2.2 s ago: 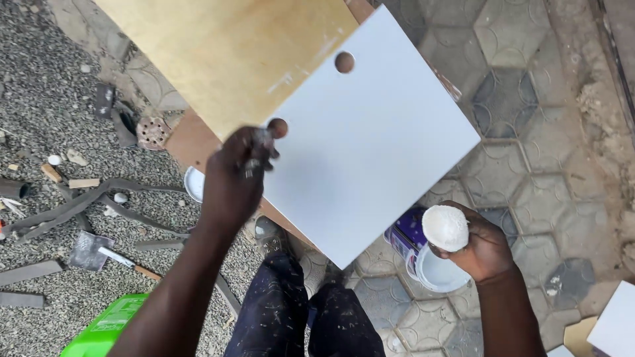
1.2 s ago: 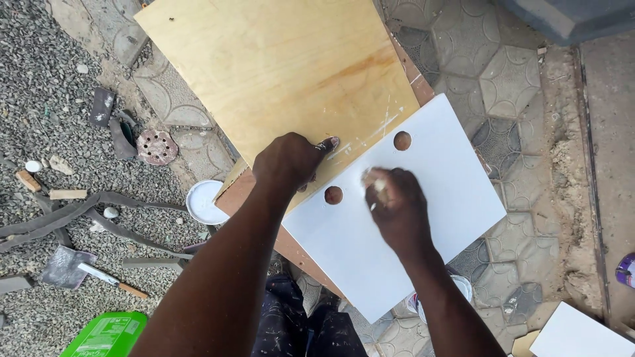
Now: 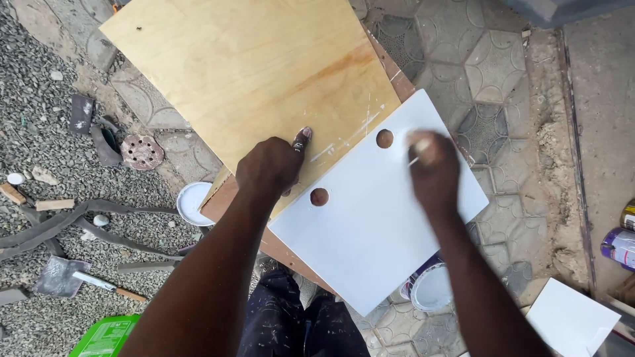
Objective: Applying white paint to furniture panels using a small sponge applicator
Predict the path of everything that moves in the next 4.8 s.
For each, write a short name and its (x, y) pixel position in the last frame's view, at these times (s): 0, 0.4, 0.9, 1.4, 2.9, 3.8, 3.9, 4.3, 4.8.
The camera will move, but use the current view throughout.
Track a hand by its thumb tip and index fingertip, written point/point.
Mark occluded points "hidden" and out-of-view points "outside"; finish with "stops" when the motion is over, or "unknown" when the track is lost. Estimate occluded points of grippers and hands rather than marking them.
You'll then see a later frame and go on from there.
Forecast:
small white sponge applicator: (417, 145) (438, 103) (442, 100) (429, 125) (427, 98) (436, 302) (441, 305) (429, 279) (419, 269)
left hand: (305, 146)/(297, 179) (308, 138)/(301, 176) (308, 137)/(300, 175) (303, 165)/(299, 179) (301, 129)/(290, 184) (372, 283)/(367, 304) (400, 329)/(405, 337) (423, 355)/(415, 333) (419, 343)/(409, 319)
right hand: (410, 141)/(412, 134) (444, 104)/(443, 97) (450, 102)/(448, 94) (432, 121)/(433, 120) (428, 96)/(430, 90) (446, 307)/(446, 295) (449, 311)/(449, 300) (427, 281)/(429, 272) (420, 270)/(415, 267)

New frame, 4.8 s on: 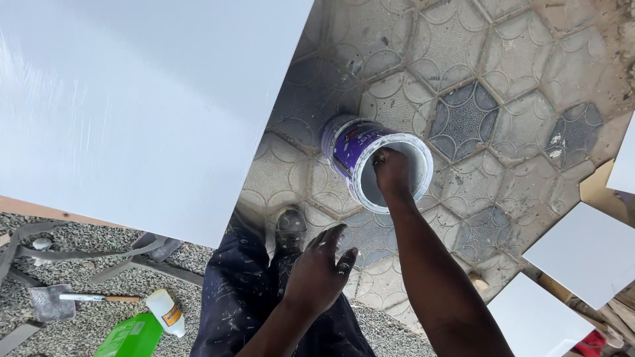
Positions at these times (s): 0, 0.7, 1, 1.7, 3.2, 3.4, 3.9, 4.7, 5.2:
small white sponge applicator: (378, 159) (372, 184) (378, 184) (379, 186) (383, 183) (376, 183) (362, 200) (338, 120) (326, 107)
white panel with two round holes: (124, 99) (124, 99) (124, 99) (124, 99) (124, 99) (124, 99) (124, 99) (133, 64) (123, 61)
left hand: (354, 251)/(342, 225) (352, 254)/(343, 231) (352, 255)/(343, 235) (355, 255)/(347, 235) (347, 255)/(338, 237) (347, 258)/(340, 239) (17, 165)/(23, 166) outside outside
right hand: (379, 160)/(373, 159) (385, 176)/(383, 177) (388, 174)/(385, 176) (389, 176)/(388, 182) (392, 172)/(397, 176) (383, 174)/(382, 176) (372, 187)/(357, 179) (355, 112)/(331, 119) (344, 96)/(318, 108)

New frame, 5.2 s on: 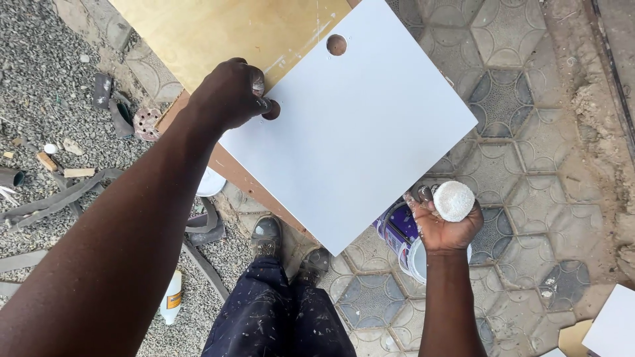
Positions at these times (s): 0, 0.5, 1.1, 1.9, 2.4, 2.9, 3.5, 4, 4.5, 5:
small white sponge applicator: (453, 200) (442, 186) (374, 179) (440, 128) (335, 233) (480, 94) (439, 120) (304, 231) (427, 109) (383, 224)
white panel with two round holes: (345, 124) (338, 111) (334, 115) stops
left hand: (272, 115)/(263, 107) (266, 104)/(248, 89) (265, 102)/(225, 36) (257, 101)/(224, 38) (260, 104)/(226, 41) (260, 102)/(224, 39) (259, 102)/(225, 38) (254, 105)/(226, 40) (255, 103)/(226, 42) (263, 98)/(229, 49)
right hand: (470, 200)/(446, 198) (460, 184)/(449, 182) (378, 186)/(377, 172) (449, 131)/(447, 123) (335, 242)/(334, 230) (483, 90)/(488, 81) (448, 122)/(443, 112) (318, 246)/(303, 234) (425, 105)/(426, 104) (398, 223)/(395, 216)

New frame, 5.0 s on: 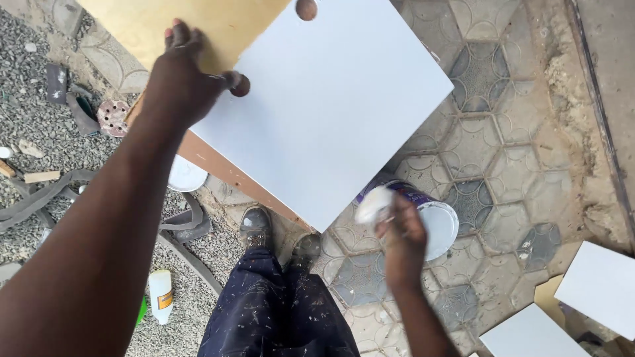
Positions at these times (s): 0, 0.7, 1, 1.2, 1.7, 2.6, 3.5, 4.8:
small white sponge applicator: (375, 206) (429, 237) (424, 217) (418, 215) (418, 226) (419, 236) (374, 134) (409, 73)
left hand: (241, 82)/(197, 28) (393, 292)/(401, 285) (400, 280)/(400, 269) (397, 282)/(394, 271) (398, 280)/(395, 271) (394, 279)/(373, 291) (241, 89)/(182, 2) (234, 84)/(187, 3)
right hand: (390, 204)/(387, 198) (435, 239)/(435, 229) (419, 217)/(416, 216) (418, 219)/(415, 222) (428, 227)/(429, 225) (424, 229)/(431, 233) (387, 141)/(385, 126) (412, 68)/(415, 63)

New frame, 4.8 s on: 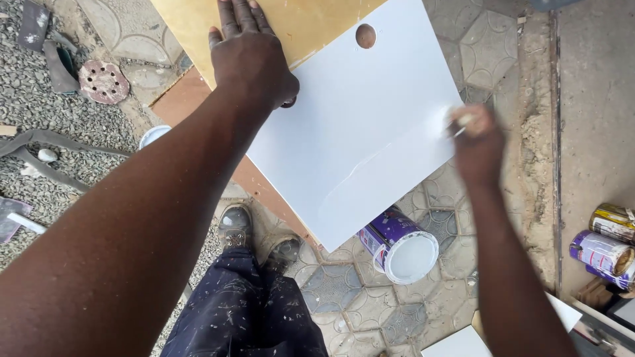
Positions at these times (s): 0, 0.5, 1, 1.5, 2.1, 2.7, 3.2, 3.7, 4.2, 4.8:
small white sponge applicator: (446, 122) (448, 116) (341, 190) (306, 219) (291, 214) (340, 168) (400, 267) (410, 248) (402, 242) (402, 262)
left hand: (281, 96)/(252, 2) (274, 94)/(251, 2) (277, 97)/(251, 3) (273, 93)/(251, 7) (276, 91)/(251, 5) (275, 92)/(251, 5) (317, 130)/(299, 93) (410, 336)/(409, 324) (398, 317)/(395, 304) (397, 315)/(393, 303)
right hand: (450, 118)/(456, 115) (456, 116)/(462, 108) (352, 198)/(344, 191) (314, 239)/(304, 221) (305, 237)/(287, 217) (345, 175)/(343, 163) (407, 275)/(412, 264) (407, 247)/(406, 241) (401, 245)/(397, 245) (404, 260)/(402, 255)

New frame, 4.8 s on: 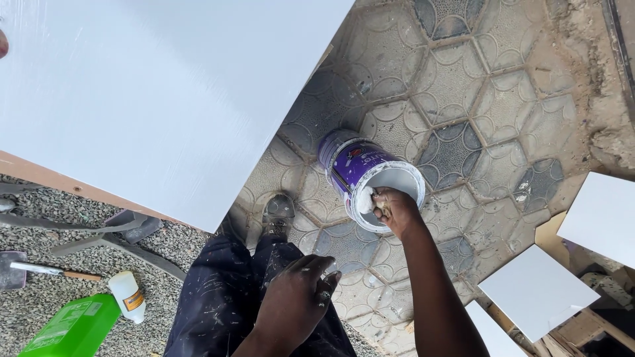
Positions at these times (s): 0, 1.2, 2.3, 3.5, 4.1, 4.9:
small white sponge applicator: (375, 202) (345, 175) (111, 98) (162, 95) (108, 121) (69, 138)
left hand: (336, 277)/(336, 261) outside outside outside outside outside
right hand: (377, 199)/(373, 194) (363, 162)/(343, 151) (119, 104)/(111, 84) (181, 100)/(165, 84) (116, 131)/(112, 121) (112, 154)/(43, 140)

